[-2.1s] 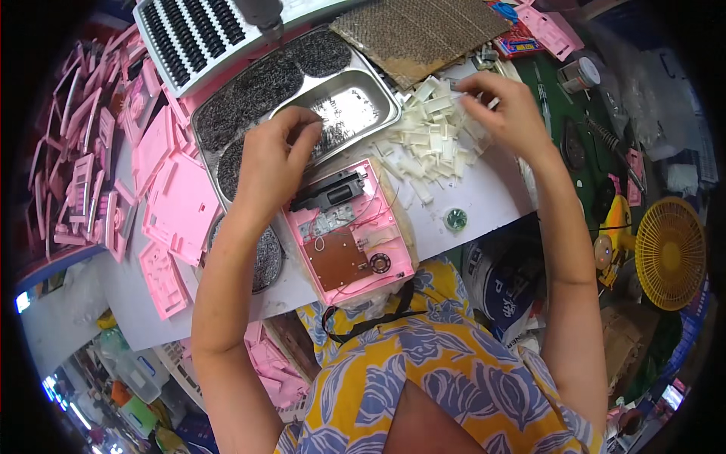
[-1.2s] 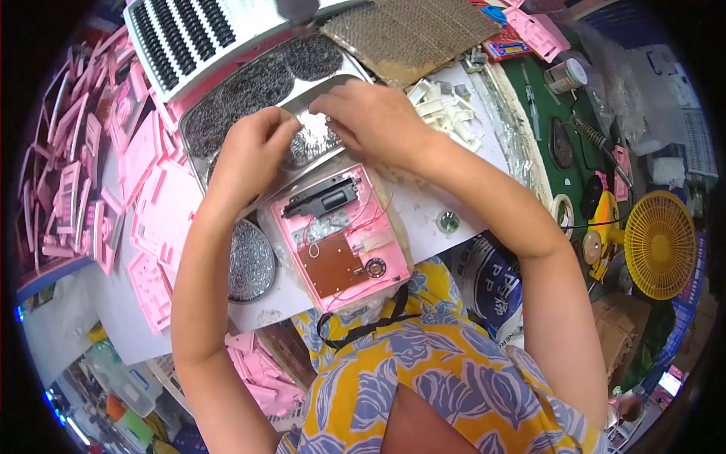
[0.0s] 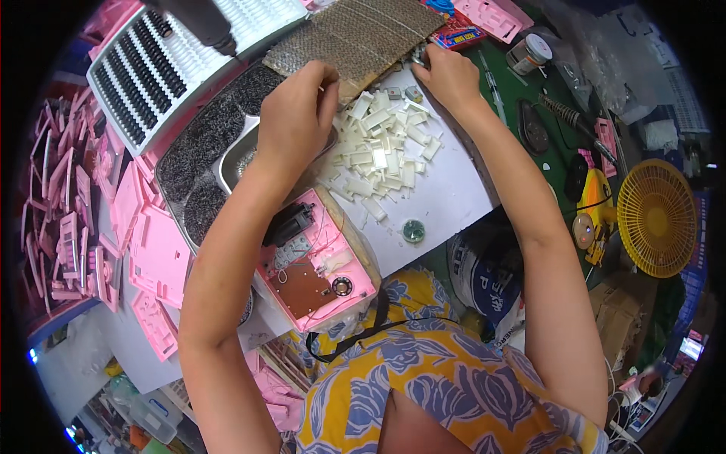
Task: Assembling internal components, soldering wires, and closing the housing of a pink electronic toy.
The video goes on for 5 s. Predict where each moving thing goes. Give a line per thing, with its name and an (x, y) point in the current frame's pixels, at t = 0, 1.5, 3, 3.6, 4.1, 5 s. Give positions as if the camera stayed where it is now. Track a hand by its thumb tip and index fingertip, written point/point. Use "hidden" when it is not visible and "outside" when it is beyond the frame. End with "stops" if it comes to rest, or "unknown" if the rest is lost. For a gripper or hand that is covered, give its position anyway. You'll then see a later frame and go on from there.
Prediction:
small metal motor: (419, 54) (358, 305) (378, 246) (426, 224) (398, 239) (330, 313)
left hand: (333, 89)/(328, 81) (373, 303)/(369, 293) (368, 257)/(367, 249) (338, 306)/(333, 294) (350, 306)/(344, 294) (357, 311)/(344, 303)
right hand: (415, 68)/(430, 63) (409, 292)/(394, 279) (414, 213)/(397, 204) (445, 229)/(430, 203) (432, 238)/(415, 215) (369, 308)/(356, 272)

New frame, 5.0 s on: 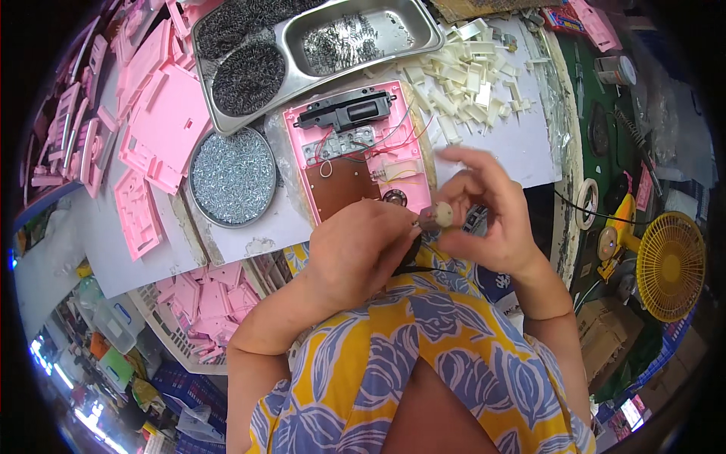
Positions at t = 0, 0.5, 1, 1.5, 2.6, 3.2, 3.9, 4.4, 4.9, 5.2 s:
small metal motor: (437, 217) (433, 234) (465, 187) (428, 148) (367, 138) (363, 143) (381, 138) (396, 135) stops
black-handled soldering iron: (644, 155) (644, 155) (644, 155) (644, 155) (644, 155) (644, 155) (644, 155) (644, 155) (647, 170) (649, 195)
left hand: (410, 235)/(410, 218) (402, 237)/(404, 221) (392, 160)/(383, 139) (333, 161)/(329, 155) (371, 166)/(363, 150) (359, 161)/(354, 152) (302, 166)/(286, 147) (375, 162)/(376, 157) (379, 159)/(377, 158) (384, 156)/(379, 147)
right hand: (429, 235)/(431, 187) (427, 242)/(430, 224) (462, 204)/(469, 180) (439, 154)/(434, 128) (391, 150)/(391, 140) (386, 145)/(387, 139) (391, 164)/(390, 150) (438, 166)/(439, 154) (644, 154)/(643, 156) (651, 221)/(641, 206)

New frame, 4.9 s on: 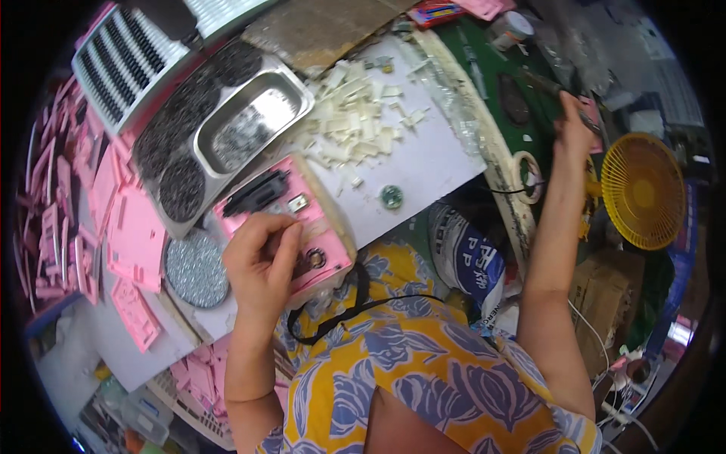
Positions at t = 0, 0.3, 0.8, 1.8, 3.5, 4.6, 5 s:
black-handled soldering iron: (579, 111) (583, 136) (387, 220) (384, 224) (377, 230) (388, 208) (390, 204)
left hand: (292, 227)/(290, 227) (299, 221)/(291, 216) (304, 217)/(295, 208) stops
right hand: (568, 97)/(569, 100) (597, 161)/(581, 151) (387, 229)/(394, 206) (384, 235)/(390, 211) (377, 234)/(377, 219) (393, 217)/(395, 196) (395, 215)/(398, 194)

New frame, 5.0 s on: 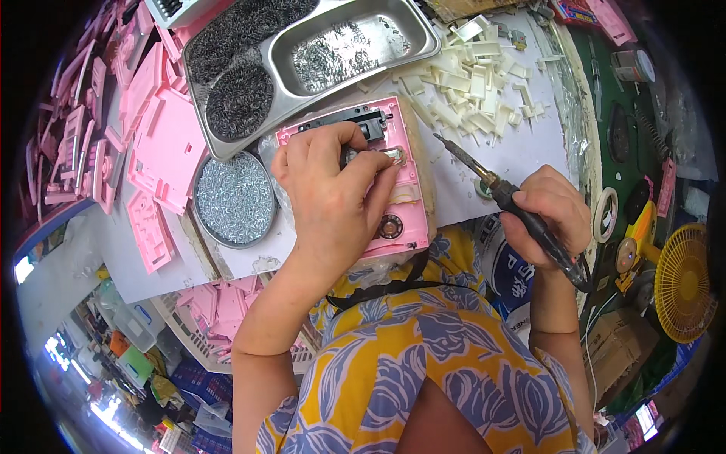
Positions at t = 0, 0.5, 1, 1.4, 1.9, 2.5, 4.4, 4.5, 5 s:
black-handled soldering iron: (520, 209) (516, 211) (493, 214) (488, 212) (489, 212) (511, 204) (369, 124) stops
left hand: (388, 173)/(380, 163) (386, 175)/(379, 165) (392, 169)/(383, 162) (390, 168)/(385, 163) (392, 166)/(384, 161) (390, 166)/(385, 157) (343, 171)/(338, 165) (345, 173)/(342, 166) (337, 170)/(340, 169)
right hand: (498, 211)/(517, 193) (495, 211)/(515, 195) (470, 212)/(487, 199) (467, 213)/(482, 199) (470, 211)/(485, 195) (492, 208)/(510, 190) (356, 165)/(333, 104) (357, 163)/(335, 103) (363, 162)/(337, 111)

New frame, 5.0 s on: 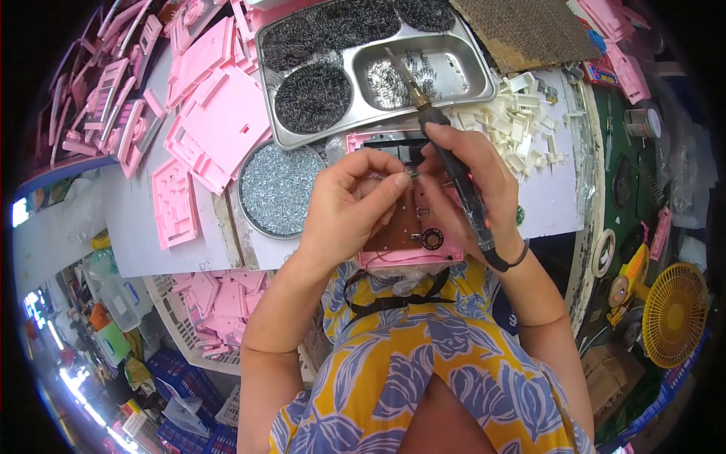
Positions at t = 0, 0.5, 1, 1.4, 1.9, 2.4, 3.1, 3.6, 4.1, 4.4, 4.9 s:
black-handled soldering iron: (446, 150) (493, 198) (494, 221) (492, 217) (490, 219) (493, 215) (489, 211) (492, 211) (526, 227) (557, 231) (472, 199)
left hand: (402, 180)/(402, 179) (402, 178)/(392, 172) (398, 174)/(389, 172) (395, 174)/(388, 171) (396, 172)/(388, 171) (397, 173)/(389, 171) (399, 173)/(391, 168) (399, 172)/(390, 168) (401, 174)/(391, 169) (422, 220)/(424, 201) (426, 218)/(425, 212)
right hand: (425, 177)/(426, 130) (457, 212)/(476, 182) (485, 223)/(488, 206) (484, 219)/(484, 205) (482, 219)/(481, 208) (484, 217)/(483, 202) (477, 215)/(477, 200) (482, 213)/(483, 200) (517, 228)/(523, 211) (547, 234)/(557, 213) (460, 218)/(466, 186)

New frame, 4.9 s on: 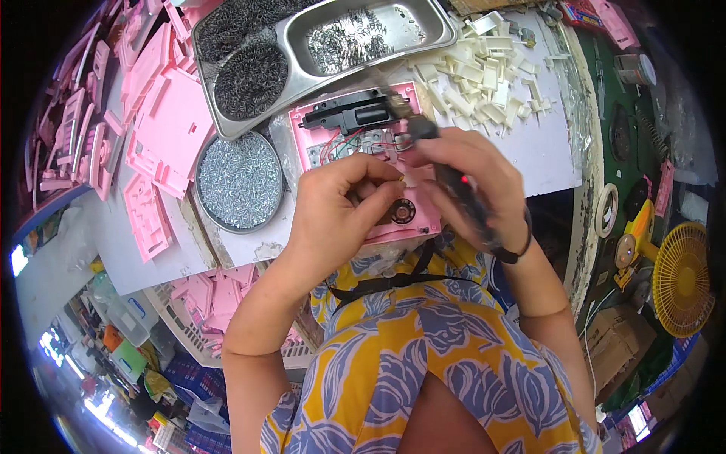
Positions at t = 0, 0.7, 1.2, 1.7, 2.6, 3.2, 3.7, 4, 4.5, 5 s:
black-handled soldering iron: (440, 161) (424, 162) (433, 167) (437, 162) (495, 241) (516, 234) (507, 240) (499, 242) (612, 224) (675, 226)
left hand: (394, 189)/(392, 182) (393, 191)/(388, 191) (396, 192)/(393, 188) (399, 186)/(398, 181) (388, 204)/(386, 193) (389, 204)/(388, 194) (394, 206)/(397, 194) (396, 204)/(397, 195) (395, 205)/(394, 195) (387, 204)/(392, 194)
right hand: (431, 184)/(427, 147) (420, 183)/(400, 148) (423, 188)/(411, 151) (418, 183)/(422, 151) (482, 246)/(484, 229) (502, 240)/(509, 220) (495, 249)/(498, 229) (484, 250)/(489, 229) (611, 222)/(614, 203) (685, 218)/(683, 217)

